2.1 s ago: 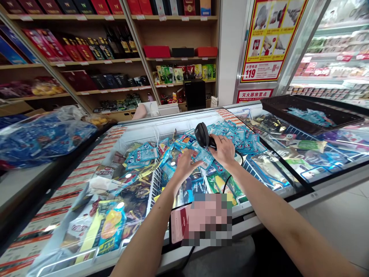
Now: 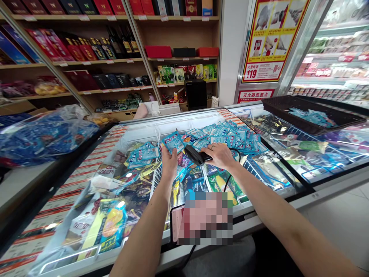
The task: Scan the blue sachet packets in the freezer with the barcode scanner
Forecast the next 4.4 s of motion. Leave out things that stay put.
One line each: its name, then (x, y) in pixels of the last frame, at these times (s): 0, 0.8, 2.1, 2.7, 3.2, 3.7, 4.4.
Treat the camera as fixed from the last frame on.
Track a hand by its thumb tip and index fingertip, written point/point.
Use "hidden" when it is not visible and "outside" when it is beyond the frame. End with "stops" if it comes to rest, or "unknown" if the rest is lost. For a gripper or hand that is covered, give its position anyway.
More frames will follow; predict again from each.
black barcode scanner: (195, 155) (195, 155) (202, 142) (201, 143) (200, 143) (199, 145) (196, 153)
blue sachet packet: (174, 143) (174, 143) (146, 151) hidden hidden hidden hidden
blue sachet packet: hidden hidden hidden (185, 153) (184, 154) (179, 153) (172, 144)
left hand: (178, 148)/(174, 145) (178, 148)/(174, 145) (155, 154)/(136, 149) (198, 157)/(197, 150) (199, 160)/(194, 149) (179, 150)/(176, 148) (172, 151)/(169, 147)
right hand: (205, 160)/(202, 151) (205, 161)/(202, 151) (210, 151)/(209, 140) (209, 152)/(209, 140) (209, 151)/(208, 140) (208, 153)/(207, 142) (205, 158)/(202, 148)

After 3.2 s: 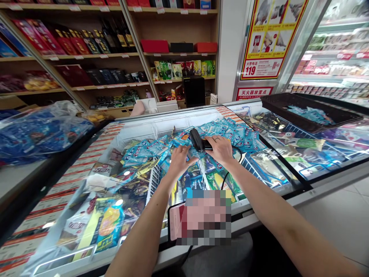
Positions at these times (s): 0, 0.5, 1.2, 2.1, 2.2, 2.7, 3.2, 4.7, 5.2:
black barcode scanner: (198, 141) (197, 143) (193, 151) (191, 154) (192, 154) (192, 154) (193, 150) stops
blue sachet packet: (181, 152) (176, 151) (169, 142) (171, 143) (171, 143) (171, 143) (149, 143) hidden hidden
left hand: (197, 158)/(191, 146) (176, 148)/(173, 146) (169, 148)/(166, 145) (173, 149)/(168, 142) (173, 149)/(168, 142) (173, 149)/(169, 143) (152, 149)/(140, 141) (181, 151)/(172, 147) (175, 151)/(171, 141)
right hand: (207, 149)/(206, 138) (206, 150)/(205, 140) (203, 156)/(200, 146) (203, 160)/(199, 149) (203, 160)/(199, 149) (203, 160)/(199, 150) (203, 156)/(200, 146) stops

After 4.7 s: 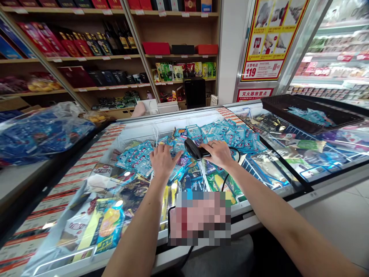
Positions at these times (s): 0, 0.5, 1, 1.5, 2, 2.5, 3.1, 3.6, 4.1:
black barcode scanner: (194, 149) (193, 151) (193, 152) (193, 152) (193, 152) (194, 149) (197, 143) stops
blue sachet packet: (172, 149) (176, 146) (176, 145) (176, 146) (176, 146) (148, 150) hidden hidden hidden
left hand: (181, 152)/(173, 148) (175, 152)/(172, 142) (174, 151)/(171, 142) (174, 151)/(171, 142) (174, 151)/(172, 142) (162, 151)/(152, 141) (169, 150)/(167, 144) (187, 136)/(184, 128) (190, 138)/(188, 131)
right hand: (203, 156)/(201, 145) (203, 158)/(200, 148) (204, 158)/(201, 148) (204, 159)/(200, 149) (204, 159)/(201, 149) (204, 156)/(201, 145) (206, 151)/(205, 140) (206, 146)/(205, 137) (205, 146)/(205, 137)

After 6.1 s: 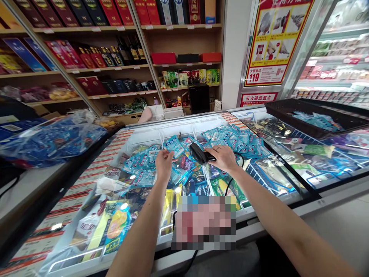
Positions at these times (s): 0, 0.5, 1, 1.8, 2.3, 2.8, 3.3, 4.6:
black barcode scanner: (199, 154) (198, 156) (198, 157) (198, 159) (199, 157) (201, 151) (203, 149) (204, 147)
blue sachet packet: (174, 146) (176, 147) (178, 147) (178, 147) (174, 147) (159, 152) hidden hidden
left hand: (174, 152)/(170, 152) (176, 152)/(172, 153) (177, 153)/(173, 154) (177, 153)/(173, 153) (175, 152)/(171, 152) (162, 155)/(155, 148) (177, 158)/(178, 157) (190, 158)/(182, 151)
right hand: (208, 160)/(206, 150) (207, 162)/(205, 153) (208, 163)/(205, 154) (208, 164)/(205, 155) (208, 163)/(205, 153) (210, 157)/(208, 147) (211, 155)/(210, 146) (212, 154)/(212, 144)

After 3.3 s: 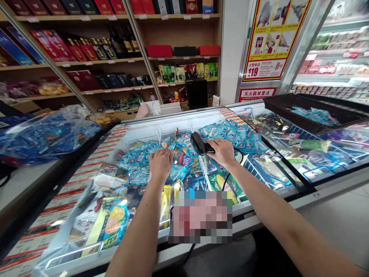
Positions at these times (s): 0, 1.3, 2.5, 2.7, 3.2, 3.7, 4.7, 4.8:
black barcode scanner: (199, 145) (201, 142) (197, 148) (197, 149) (196, 151) stops
left hand: (174, 154)/(175, 153) (187, 153)/(178, 147) (173, 150)/(167, 147) stops
right hand: (208, 151)/(207, 142) (209, 149)/(209, 140) (206, 155)/(204, 145) (206, 155)/(204, 146) (205, 157)/(203, 147) (205, 158)/(202, 148) stops

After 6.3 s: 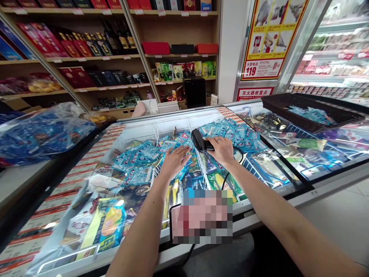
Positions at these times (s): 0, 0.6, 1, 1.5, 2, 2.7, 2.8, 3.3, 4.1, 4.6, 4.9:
black barcode scanner: (199, 142) (199, 143) (198, 144) (196, 149) (195, 149) (195, 149) (195, 149) (195, 148) (212, 131) (222, 125) (224, 126)
blue sachet packet: (182, 145) (179, 146) (179, 144) (177, 144) (178, 144) (179, 145) (179, 145) (179, 145) (163, 146) stops
left hand: (190, 156)/(192, 149) (185, 152)/(182, 146) (178, 152)/(172, 143) (174, 151)/(171, 141) (174, 151)/(172, 141) (175, 151)/(173, 141) (175, 152)/(173, 141) (174, 151)/(173, 141) (174, 151)/(177, 147) (191, 151)/(191, 144) (204, 142)/(198, 140)
right hand: (208, 149)/(208, 139) (207, 151)/(206, 139) (206, 151)/(205, 140) (205, 154)/(203, 144) (205, 155)/(202, 145) (204, 156)/(202, 146) (204, 156)/(203, 146) (205, 156)/(203, 145) (217, 139)/(219, 130) (225, 134)/(229, 126) (227, 133)/(231, 127)

